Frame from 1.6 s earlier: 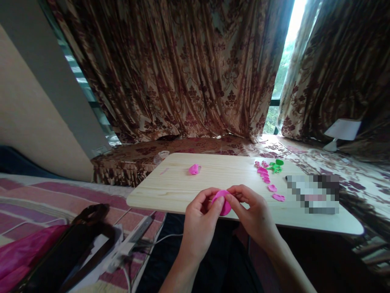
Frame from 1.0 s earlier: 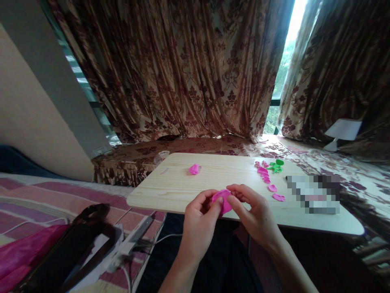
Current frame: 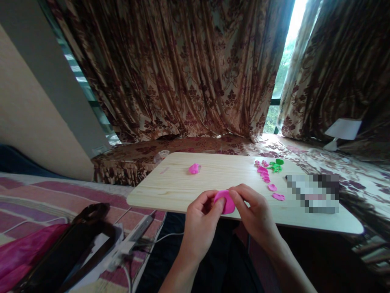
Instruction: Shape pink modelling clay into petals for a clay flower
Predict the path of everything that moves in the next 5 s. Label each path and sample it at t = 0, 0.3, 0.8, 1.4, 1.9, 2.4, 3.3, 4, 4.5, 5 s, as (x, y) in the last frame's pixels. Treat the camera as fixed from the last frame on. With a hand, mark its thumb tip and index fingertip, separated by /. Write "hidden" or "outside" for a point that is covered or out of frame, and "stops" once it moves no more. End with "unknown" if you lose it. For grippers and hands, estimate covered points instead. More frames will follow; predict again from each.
pink clay petal: (225, 202) (225, 201) (224, 199) (223, 197) (224, 196) (223, 197) (222, 196) (225, 190) (232, 181) (234, 180)
left hand: (224, 199)/(224, 195) (225, 199)/(224, 196) (225, 198)/(226, 193) (224, 197)/(224, 192) (223, 197)/(223, 193) (220, 196)/(220, 190) (221, 195)/(221, 189) (221, 192)/(220, 189) (229, 185)/(227, 180) (233, 181)/(232, 176)
right hand: (232, 193)/(226, 198) (232, 193)/(226, 197) (234, 192)/(228, 193) (233, 190)/(227, 193) (230, 194)/(226, 198) (230, 195)/(225, 197) (227, 198)/(223, 197) (235, 192)/(232, 190) (241, 185)/(240, 181) (242, 184)/(245, 173)

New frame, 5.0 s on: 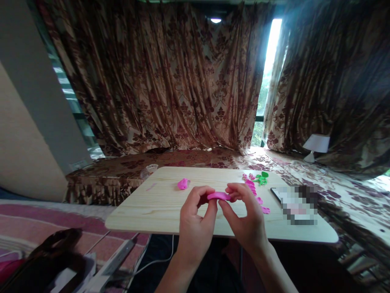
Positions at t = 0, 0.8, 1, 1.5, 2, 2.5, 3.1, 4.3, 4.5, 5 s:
pink clay petal: (219, 196) (216, 203) (215, 205) (220, 188) stops
pink clay lump: (183, 184) (183, 184) (183, 184) (183, 184) (185, 178) (212, 193) (214, 204) (217, 207) (210, 202) (208, 201)
left hand: (217, 198)/(216, 193) (209, 203)/(211, 198) (208, 201)/(211, 199) (181, 178)/(181, 181) (190, 181)/(188, 177) (211, 188)/(216, 193) (217, 199)/(219, 205) (216, 212)/(215, 212) (215, 206)/(213, 211) (214, 213)/(215, 212)
right hand: (225, 200)/(226, 191) (225, 200)/(223, 194) (223, 201)/(221, 195) (220, 182)/(219, 181) (218, 185)/(213, 184) (213, 199)/(209, 189) (217, 201)/(216, 201) (218, 212)/(222, 216) (222, 214)/(214, 195) (217, 203)/(214, 203)

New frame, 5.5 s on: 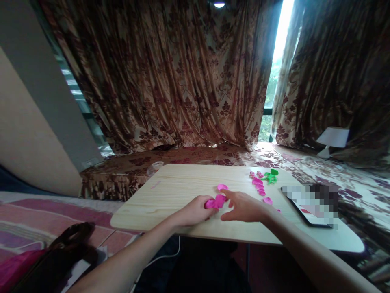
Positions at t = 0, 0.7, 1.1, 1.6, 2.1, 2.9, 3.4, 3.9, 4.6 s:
pink clay lump: (214, 203) (216, 203) (187, 184) (184, 193) stops
pink clay petal piece: hidden (236, 215) (245, 193) (215, 197) (212, 200) (204, 207) hidden hidden hidden
left hand: (219, 211)/(218, 214) (212, 210)/(215, 208) (192, 188)/(196, 181) (208, 187)/(218, 188) (206, 189)/(219, 184) (197, 186)/(211, 178) (197, 188)/(209, 177) (195, 188)/(205, 178) unknown
right hand: (224, 215)/(220, 203) (231, 214)/(231, 225) (241, 182)/(235, 189) (218, 187)/(213, 179) (212, 196)/(210, 182) (203, 206)/(200, 186) (195, 221)/(188, 196) (192, 208)/(191, 185) unknown

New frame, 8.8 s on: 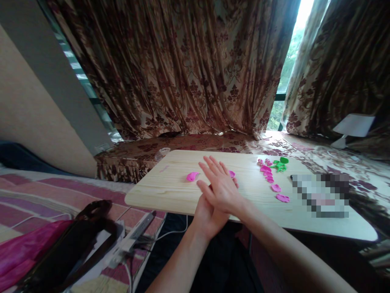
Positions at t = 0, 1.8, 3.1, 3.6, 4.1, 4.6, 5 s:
pink clay petal piece: hidden hidden (213, 216) (208, 207) (224, 195) (222, 189) (227, 193)
left hand: (210, 180)/(217, 169) (192, 192)/(212, 178) (199, 188)/(216, 178) (192, 181)/(211, 168) (218, 194)/(222, 193) (218, 183)/(220, 188) (222, 193)/(225, 190)
right hand: (203, 190)/(201, 170) (168, 217)/(170, 180) (211, 177)/(199, 163) (214, 209)/(208, 194) (226, 192)/(221, 192) (227, 187)/(222, 185) (231, 190)/(224, 187)

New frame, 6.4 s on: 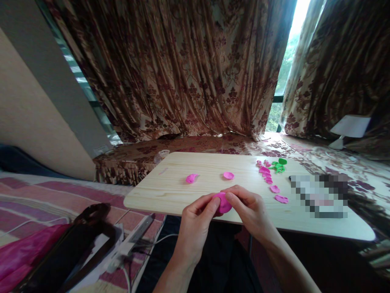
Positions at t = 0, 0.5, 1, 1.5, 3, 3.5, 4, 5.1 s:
left hand: (218, 201)/(221, 193) (218, 200)/(218, 190) (223, 203)/(224, 197) (222, 203)/(223, 197) (221, 206)/(222, 198) (221, 207)/(221, 201) (223, 208)/(221, 200) (219, 203)/(223, 194)
right hand: (228, 193)/(221, 194) (229, 192)/(224, 188) (230, 193)/(225, 192) (231, 193)/(224, 191) (231, 196)/(224, 204) (233, 196)/(230, 207) (231, 196)/(224, 194) (229, 201)/(220, 195)

